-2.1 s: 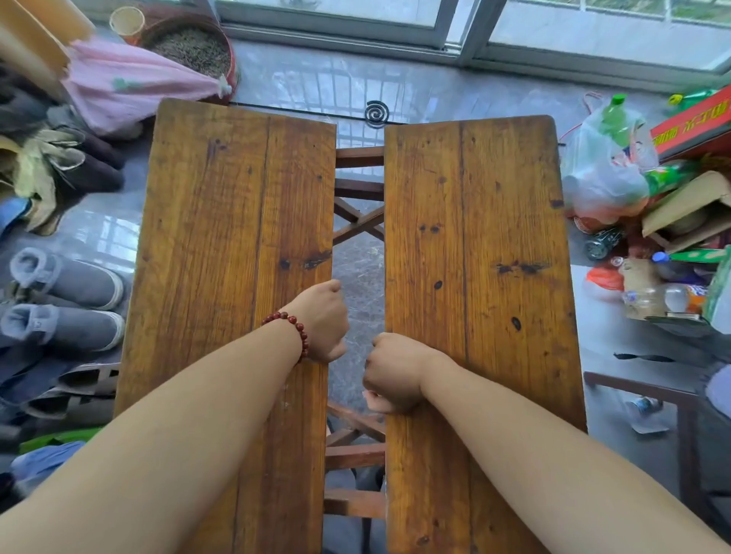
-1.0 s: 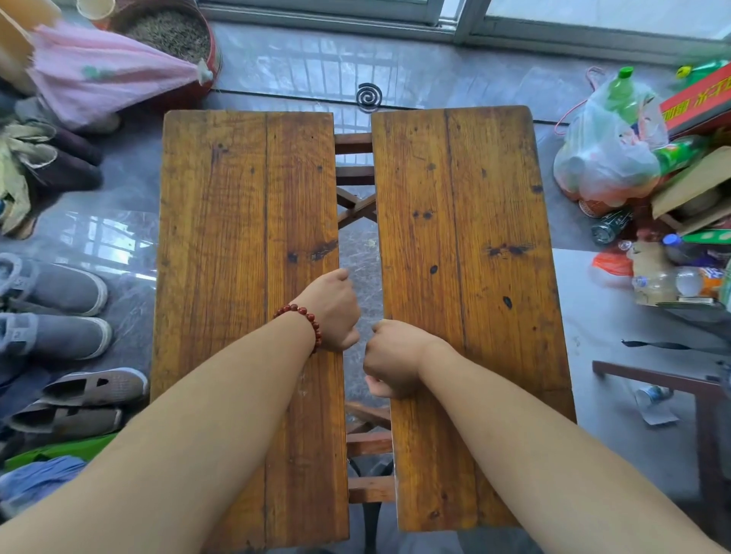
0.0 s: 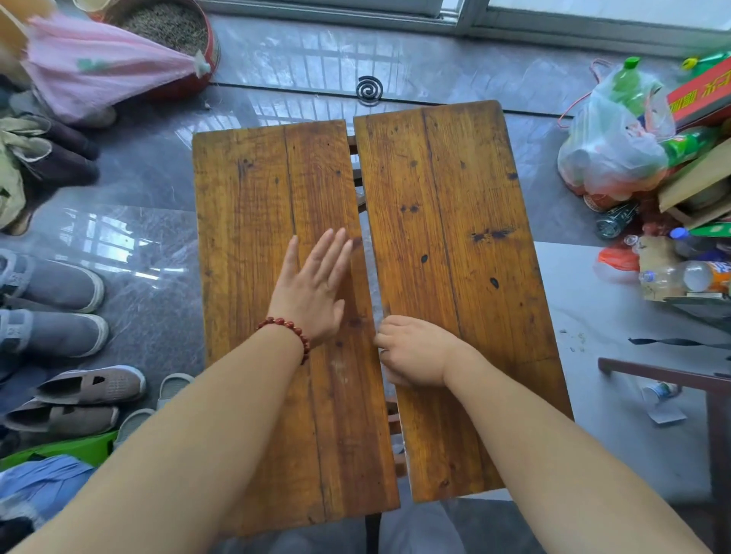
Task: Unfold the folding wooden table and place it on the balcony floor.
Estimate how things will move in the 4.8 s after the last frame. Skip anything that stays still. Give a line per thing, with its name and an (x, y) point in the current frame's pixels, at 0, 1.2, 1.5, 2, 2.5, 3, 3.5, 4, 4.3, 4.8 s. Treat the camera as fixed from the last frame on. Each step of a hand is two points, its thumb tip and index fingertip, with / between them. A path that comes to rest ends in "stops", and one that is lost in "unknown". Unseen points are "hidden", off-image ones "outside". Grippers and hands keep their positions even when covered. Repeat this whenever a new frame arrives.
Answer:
folding wooden table: (372, 290) (382, 304) (383, 316) (387, 358) (393, 371) (395, 373) (393, 371) (415, 417) (415, 452) (417, 438)
left hand: (350, 293)/(350, 236) (395, 376)/(386, 315) (397, 399)/(391, 341) (402, 466)/(402, 406) (430, 498)/(409, 424) (387, 471)/(413, 426) (375, 480)/(411, 430) (364, 512)/(415, 474) (359, 536)/(410, 506) (368, 519)/(408, 494)
right hand: (383, 369)/(396, 365) (406, 362)/(386, 346) (405, 385)/(387, 352) (414, 452)/(409, 413) (426, 471)/(424, 429) (446, 485)/(425, 432) (449, 461)/(425, 423) (444, 512)/(433, 469) (436, 545)/(425, 500) (428, 529)/(426, 486)

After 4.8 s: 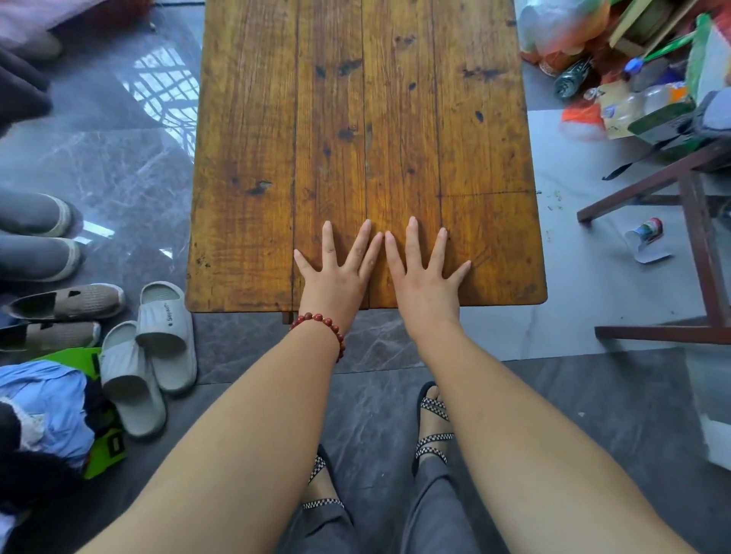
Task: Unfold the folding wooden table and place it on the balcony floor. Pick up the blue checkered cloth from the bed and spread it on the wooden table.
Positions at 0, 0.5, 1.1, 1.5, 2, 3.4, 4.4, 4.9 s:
left hand: (345, 287)/(376, 229) (346, 283)/(381, 224) (318, 295)/(355, 230) (341, 315)/(355, 232) (348, 291)/(359, 209) unknown
right hand: (408, 288)/(395, 228) (412, 288)/(398, 222) (415, 294)/(400, 228) (415, 305)/(397, 233) (404, 288)/(382, 221) unknown

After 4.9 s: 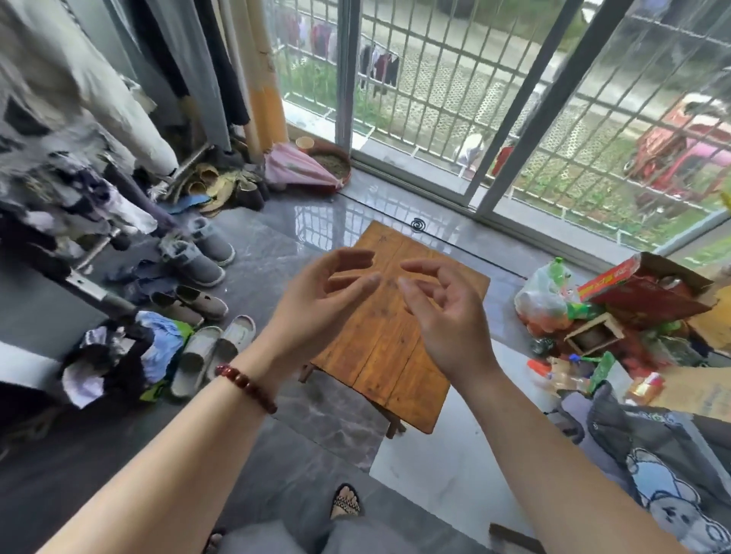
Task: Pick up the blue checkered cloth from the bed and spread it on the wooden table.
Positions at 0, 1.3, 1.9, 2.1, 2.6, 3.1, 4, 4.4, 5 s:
left hand: (383, 274)/(382, 250) outside unknown
right hand: (400, 276)/(398, 262) outside unknown

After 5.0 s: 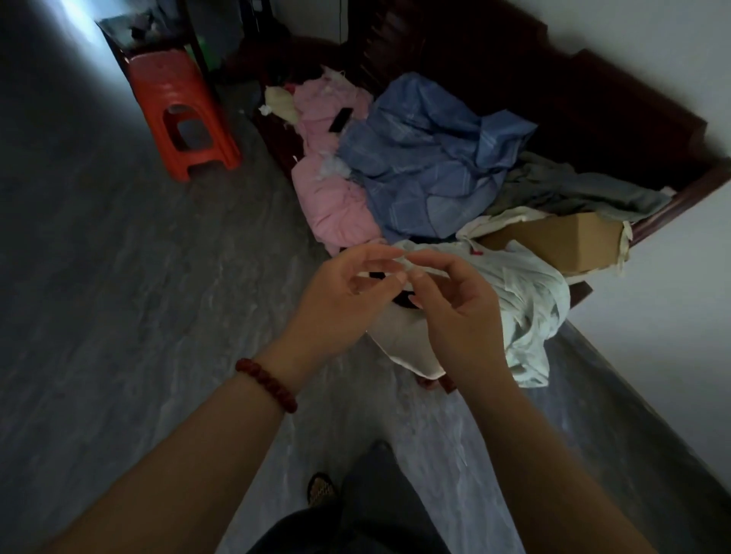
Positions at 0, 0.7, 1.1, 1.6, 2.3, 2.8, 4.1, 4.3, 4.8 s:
left hand: (400, 275)/(405, 255) (362, 82)/(365, 64) (344, 32)/(349, 24) outside outside (451, 7)/outside (441, 120)/(444, 123) (438, 123)/(440, 122) (434, 121)/(435, 118)
right hand: (413, 269)/(408, 257) (369, 72)/(364, 65) (351, 30)/(348, 24) outside outside (453, 11)/(454, 8) (450, 126)/(455, 128) (441, 127)/(446, 129) (454, 131)/(478, 126)

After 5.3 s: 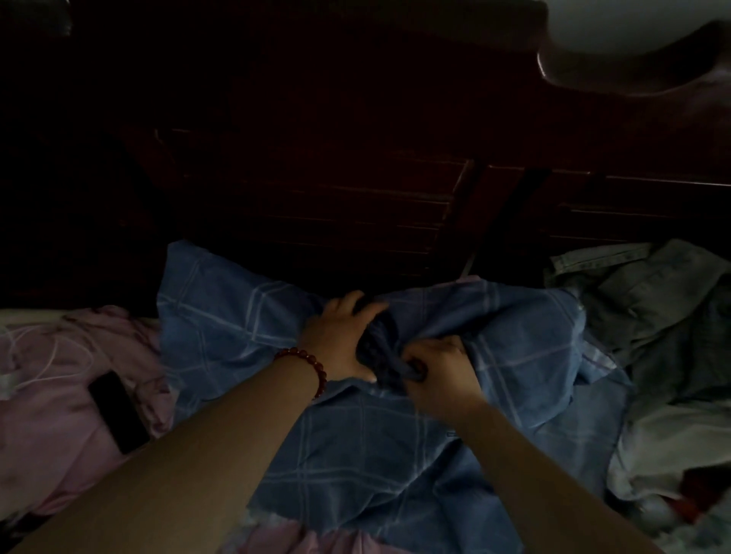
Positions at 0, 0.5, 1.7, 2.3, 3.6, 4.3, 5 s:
blue checkered cloth: (388, 406) (394, 417) (391, 435) (400, 455) (393, 403) (380, 411) (377, 431)
left hand: (380, 379)/(382, 305) (400, 381)/(394, 372) (365, 375)/(362, 361) (329, 411)/(321, 360) (330, 345)/(341, 295) (312, 412)/(324, 380) (287, 399)/(294, 399)
right hand: (409, 369)/(410, 374) (421, 394)/(430, 403) (392, 393)/(403, 366) (451, 372)/(436, 361) (422, 304)/(409, 274) (394, 354)/(385, 337) (375, 399)/(380, 379)

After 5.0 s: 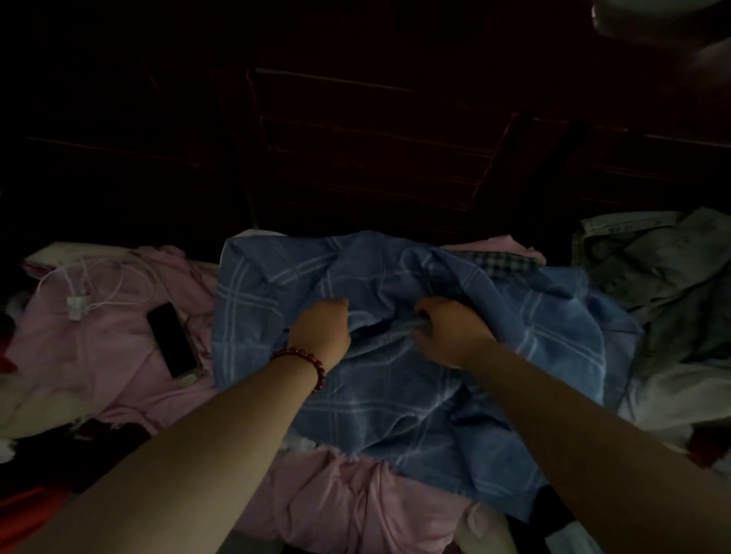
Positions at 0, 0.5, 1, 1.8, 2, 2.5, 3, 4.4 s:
blue checkered cloth: (405, 366) (389, 380) (357, 427) (361, 410) (368, 400) (393, 355) (472, 377) (371, 538)
left hand: (335, 316)/(341, 318) (301, 272)/(311, 276) (294, 275)/(272, 259) (250, 140)/(271, 154) (303, 125)/(316, 150) (383, 98)/(390, 131) (491, 264)/(434, 103) unknown
right hand: (412, 324)/(416, 312) (394, 283)/(393, 265) (394, 285)/(395, 281) (452, 324)/(462, 288) (412, 327)/(451, 310) (441, 280)/(437, 257) (579, 199)/(534, 203) (587, 374)/(564, 338)

